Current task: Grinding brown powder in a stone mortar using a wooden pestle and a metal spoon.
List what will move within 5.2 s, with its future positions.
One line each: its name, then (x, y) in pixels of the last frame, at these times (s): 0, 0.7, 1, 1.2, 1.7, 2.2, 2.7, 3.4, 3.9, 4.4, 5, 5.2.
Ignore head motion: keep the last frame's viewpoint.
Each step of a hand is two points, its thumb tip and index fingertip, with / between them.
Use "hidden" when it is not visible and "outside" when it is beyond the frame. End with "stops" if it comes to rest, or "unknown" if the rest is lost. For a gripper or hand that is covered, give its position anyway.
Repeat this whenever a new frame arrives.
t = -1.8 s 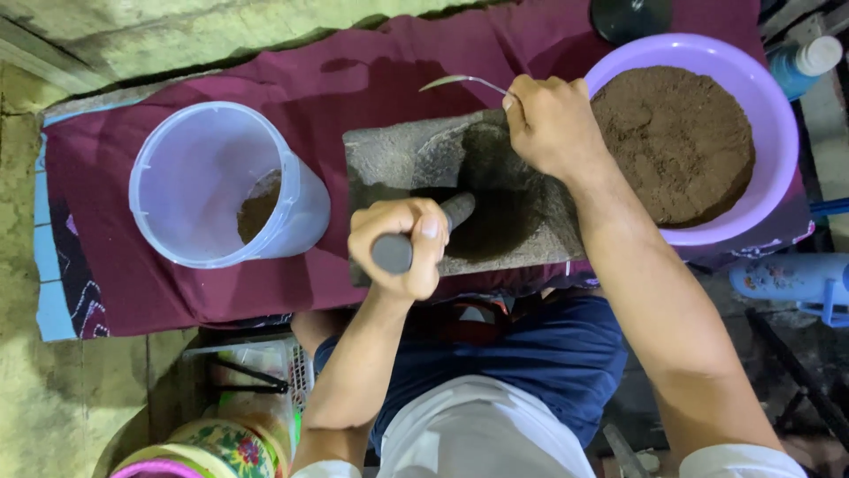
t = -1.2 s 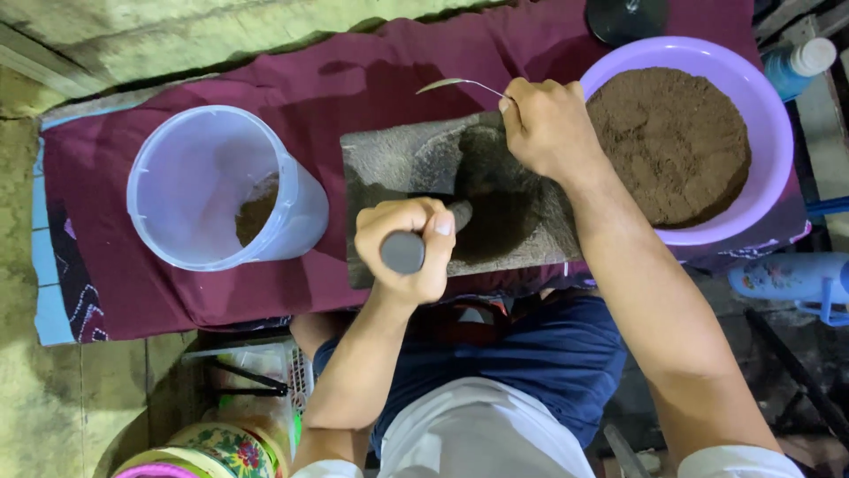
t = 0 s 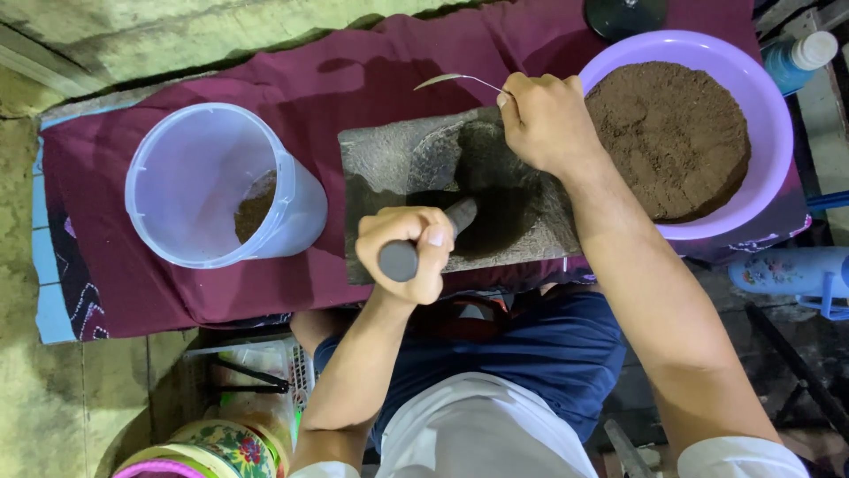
dark wooden pestle: (435, 234) (423, 228) (424, 215) (418, 222) (428, 212) (416, 232) (407, 235) (411, 246) (421, 240) (431, 234) (421, 237) (402, 260)
left hand: (441, 223)/(418, 260) (411, 228)/(387, 264) (428, 198)/(409, 239) (414, 205)/(406, 246) (434, 192)/(410, 234) (430, 225)/(397, 269) (392, 241)/(370, 293) (409, 259)/(375, 294) (418, 246)/(397, 298) (439, 225)/(410, 268) (422, 226)/(401, 273) (405, 267)/(379, 314)
right hand: (506, 96)/(512, 109) (507, 97)/(511, 113) (507, 97)/(511, 111) (504, 96)/(512, 110) (503, 96)/(510, 112) (507, 96)/(513, 113) (511, 114)/(520, 128) (507, 110)/(518, 123) (509, 108)/(518, 123) (511, 111)/(520, 126) (509, 107)/(517, 122) (507, 104)/(515, 119)

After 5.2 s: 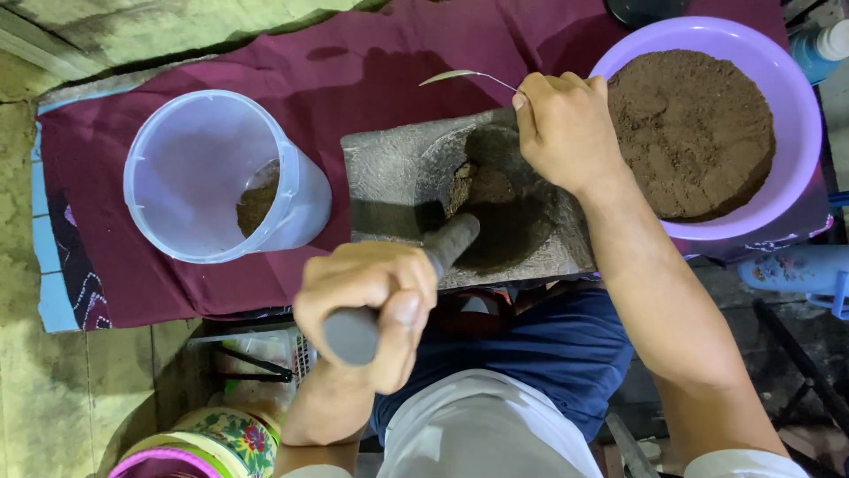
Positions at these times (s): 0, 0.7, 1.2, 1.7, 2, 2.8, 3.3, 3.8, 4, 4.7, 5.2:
dark wooden pestle: (415, 276) (475, 252) (430, 258) (437, 244) (449, 211) (444, 237) (438, 229) (448, 250) (453, 236) (346, 236) (353, 234)
metal spoon: (488, 76) (490, 80) (493, 77) (486, 67) (487, 66) (488, 68) (488, 68) (487, 68) (488, 66) (485, 73) (495, 179)
left hand: (420, 286)/(390, 331) (502, 250)/(459, 290) (416, 280)/(386, 314) (437, 241)/(417, 281) (462, 202)/(436, 246) (445, 238)/(427, 274) (445, 217)/(419, 257) (446, 250)/(407, 286) (462, 222)/(438, 261) (215, 262)/(243, 283) (215, 259)/(243, 282)
right hand: (523, 98)/(531, 113) (523, 102)/(533, 116) (525, 98)/(533, 115) (518, 86)/(527, 106) (519, 84)/(528, 104) (521, 87)/(526, 102) (519, 86)/(529, 106) (517, 87)/(527, 104) (518, 84)/(528, 100) (508, 82)/(497, 79) (508, 195)/(503, 187)

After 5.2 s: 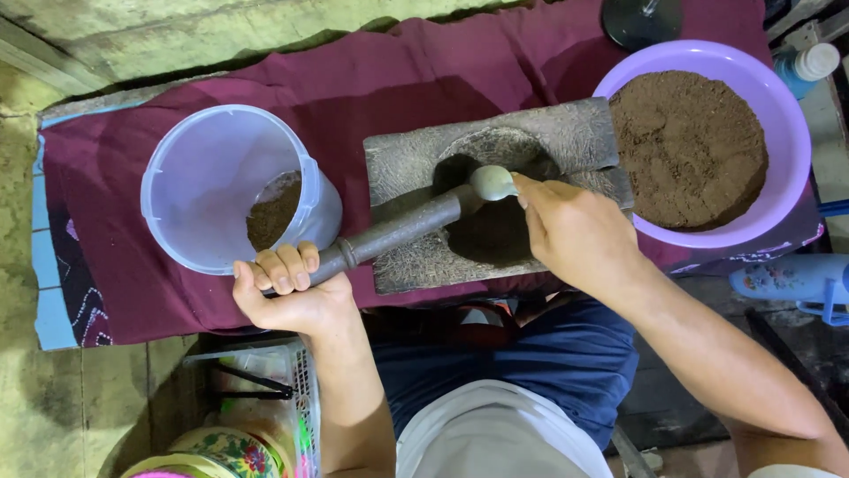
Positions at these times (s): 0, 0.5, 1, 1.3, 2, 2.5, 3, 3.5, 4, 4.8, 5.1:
dark wooden pestle: (371, 243) (369, 243) (361, 235) (355, 231) (350, 224) stops
metal spoon: (513, 189) (521, 179) (509, 193) (519, 168) (498, 202) (510, 180) (516, 151) (507, 164) (497, 171) stops
left hand: (236, 268)/(265, 291) (236, 270)/(267, 293) (220, 261)/(256, 273) (237, 255)/(259, 264) (260, 242)/(243, 247) (265, 237)/(239, 248) (268, 238)/(240, 246) (267, 240)/(240, 250) stops
right hand: (527, 203)/(520, 196) (541, 194)/(521, 180) (526, 208)/(514, 198) (540, 181)/(523, 166) (521, 214)/(507, 210) (534, 195)/(516, 191) (534, 171)/(525, 168) (534, 177)/(515, 167) (525, 194)/(509, 174) stops

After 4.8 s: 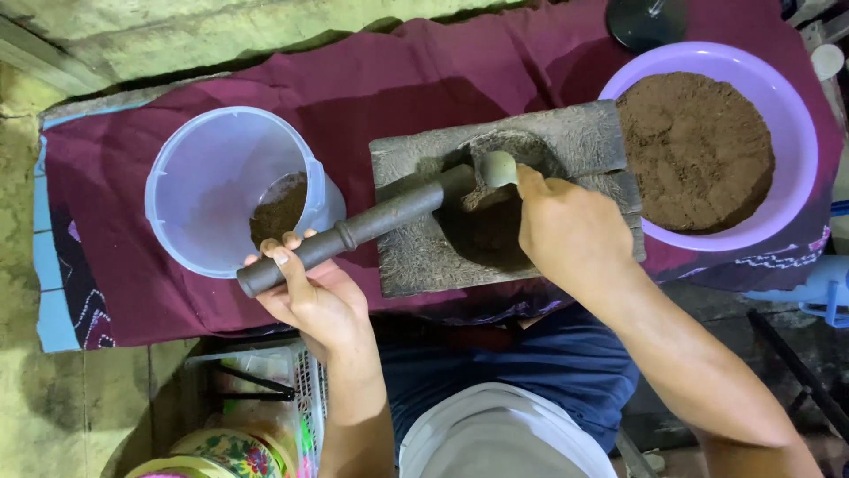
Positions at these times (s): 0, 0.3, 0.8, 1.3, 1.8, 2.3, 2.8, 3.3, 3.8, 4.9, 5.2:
metal spoon: (512, 174) (511, 179) (498, 183) (515, 183) (511, 182) (495, 176) (509, 176) (506, 169) (508, 169) (506, 190) (506, 196)
right hand: (540, 199)/(522, 182) (541, 202)/(517, 180) (533, 213)/(508, 184) (531, 204)/(527, 189) (535, 204)/(520, 177) (523, 203)/(502, 167) (536, 199)/(518, 174) (534, 195)/(515, 169) (531, 196)/(513, 166) (533, 212)/(517, 189) (527, 214)/(516, 195)

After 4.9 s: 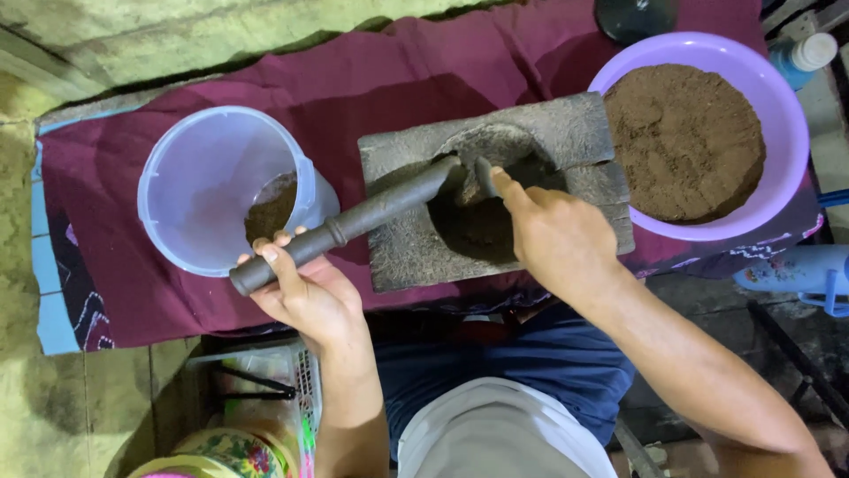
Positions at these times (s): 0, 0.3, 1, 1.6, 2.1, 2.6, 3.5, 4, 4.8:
dark wooden pestle: (349, 226) (348, 227) (372, 238) (353, 233) stops
metal spoon: (491, 182) (491, 188) (510, 193) (496, 164) (480, 186) (479, 205) (501, 225) (520, 229) (473, 193)
left hand: (268, 247)/(245, 256) (266, 251)/(245, 260) (244, 279)/(272, 292) (276, 275)/(252, 274) (273, 271)/(253, 269) stops
right hand: (518, 203)/(501, 180) (512, 205)/(501, 187) (531, 207)/(516, 190) (540, 173)/(528, 169) (522, 188)/(511, 188) (518, 212)/(503, 210) (533, 206)/(531, 223) (553, 215)/(547, 222) (507, 187)/(502, 190)

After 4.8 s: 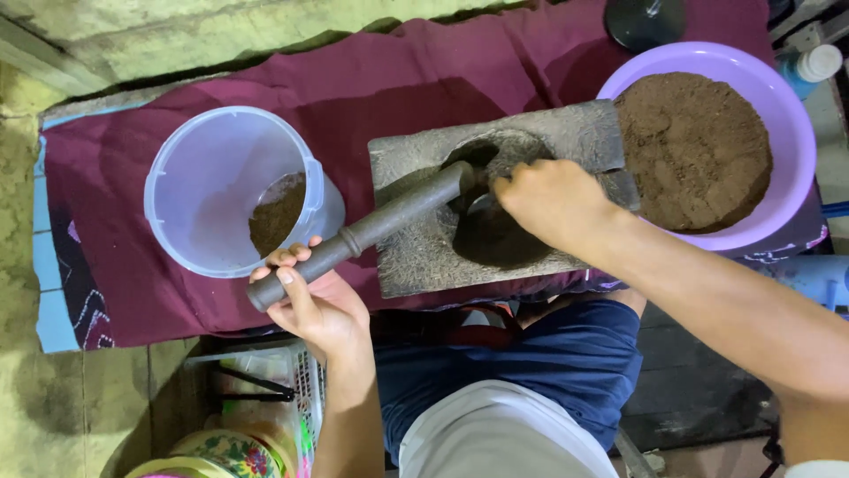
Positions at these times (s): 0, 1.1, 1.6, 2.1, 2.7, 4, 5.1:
metal spoon: (484, 197) (503, 195) (486, 186) (510, 186) (513, 200) (501, 172) (501, 202)
right hand: (519, 191)/(514, 195) (543, 197)/(535, 195) (525, 185)/(516, 186) (545, 186)/(537, 189) (548, 200)/(543, 203) (539, 183)/(524, 183) (537, 191)/(525, 193)

